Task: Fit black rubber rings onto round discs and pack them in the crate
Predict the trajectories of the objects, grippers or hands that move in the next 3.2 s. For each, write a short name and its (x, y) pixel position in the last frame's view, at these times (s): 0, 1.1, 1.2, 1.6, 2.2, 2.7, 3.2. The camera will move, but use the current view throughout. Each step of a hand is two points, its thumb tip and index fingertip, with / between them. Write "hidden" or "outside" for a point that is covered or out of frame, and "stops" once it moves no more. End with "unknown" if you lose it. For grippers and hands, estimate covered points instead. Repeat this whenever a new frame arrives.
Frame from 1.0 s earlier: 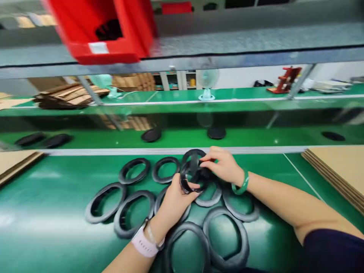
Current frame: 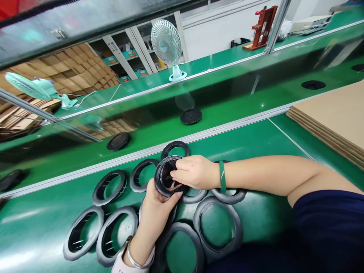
black rubber ring: (170, 176) (172, 177) (173, 177) (173, 179) (168, 175) (173, 182) (173, 184)
round black disc: (170, 175) (172, 177) (173, 177) (173, 179) (168, 175) (173, 182) (173, 184)
left hand: (182, 191)/(168, 178) (182, 193)/(168, 178) (183, 193)/(168, 178) (184, 194)/(168, 179) (177, 190)/(160, 181) (179, 193)/(160, 176) (168, 187)/(162, 179)
right hand: (174, 178)/(178, 177) (175, 181)/(179, 180) (175, 181)/(179, 179) (175, 183)/(176, 179) (172, 169)/(163, 151) (174, 171)/(173, 168) (175, 191)/(176, 175)

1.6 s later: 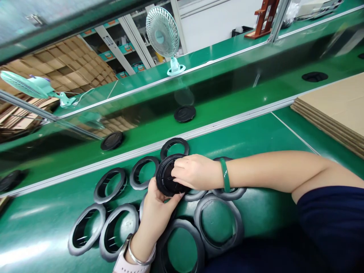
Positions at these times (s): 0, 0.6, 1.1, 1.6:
left hand: (184, 191)/(168, 176) (177, 187)/(159, 179) (179, 190)/(160, 173) (168, 185)/(161, 177)
right hand: (175, 180)/(176, 176) (170, 166)/(160, 148) (173, 169)/(172, 165) (175, 188)/(175, 172)

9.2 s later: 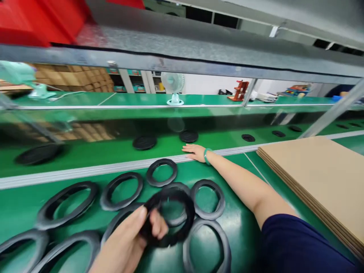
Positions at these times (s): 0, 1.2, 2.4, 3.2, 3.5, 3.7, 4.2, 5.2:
black rubber ring: (168, 218) hidden (168, 204) (154, 194) (155, 195) (155, 194) (156, 195) (154, 190)
round black disc: (248, 137) (248, 137) (226, 139) (167, 172) (158, 187) (158, 190) (159, 192) (156, 188)
right hand: (185, 157)/(181, 151) (217, 135)/(217, 130) (223, 142)/(223, 139) (162, 176)/(162, 175) (156, 194)/(156, 191) (157, 196)/(158, 195) (157, 197)/(159, 196) (160, 178)/(154, 164)

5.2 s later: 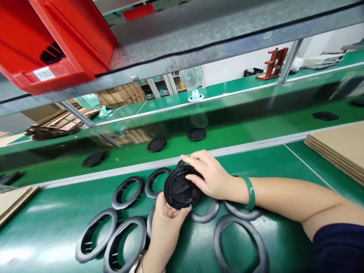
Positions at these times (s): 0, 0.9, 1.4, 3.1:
black rubber ring: (183, 187) (182, 198) (236, 124) (230, 125)
round black disc: (183, 187) (182, 198) (236, 124) (230, 125)
left hand: (190, 203)/(175, 191) (183, 200)/(175, 190) (209, 234)/(211, 211) unknown
right hand: (187, 176)/(180, 162) (183, 204)/(182, 186) (224, 135)/(227, 127) (214, 143)/(210, 138)

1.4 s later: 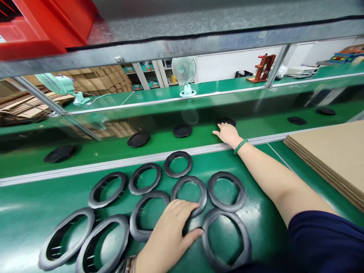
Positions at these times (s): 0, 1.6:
right hand: (214, 133)/(218, 125) (204, 140)/(201, 135)

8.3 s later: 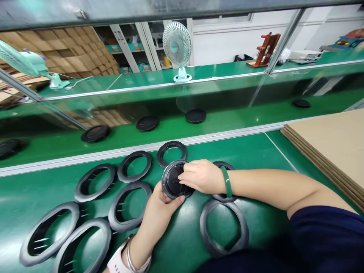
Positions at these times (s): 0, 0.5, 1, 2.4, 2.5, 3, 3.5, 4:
black rubber ring: (178, 180) (180, 180) (181, 181) (183, 187) (182, 187) (215, 116) (223, 114) (223, 114)
round black disc: (179, 179) (180, 181) (181, 181) (183, 187) (182, 187) (215, 116) (223, 114) (223, 114)
black rubber ring: (172, 154) (172, 154) (172, 154) (172, 154) (172, 154) (172, 154) (172, 154) (182, 184)
left hand: (186, 195)/(175, 180) (187, 196)/(175, 181) (187, 197)/(176, 187) (177, 190)/(172, 181) (177, 190)/(173, 182) (182, 196)/(174, 177) (179, 193)/(175, 174) (177, 192)/(181, 185)
right hand: (179, 182)/(181, 179) (180, 185)/(184, 181) (182, 184)/(175, 175) (180, 191)/(178, 173) (182, 194)/(178, 174) (211, 124)/(210, 119) (191, 169)/(181, 162) (193, 151)/(188, 151)

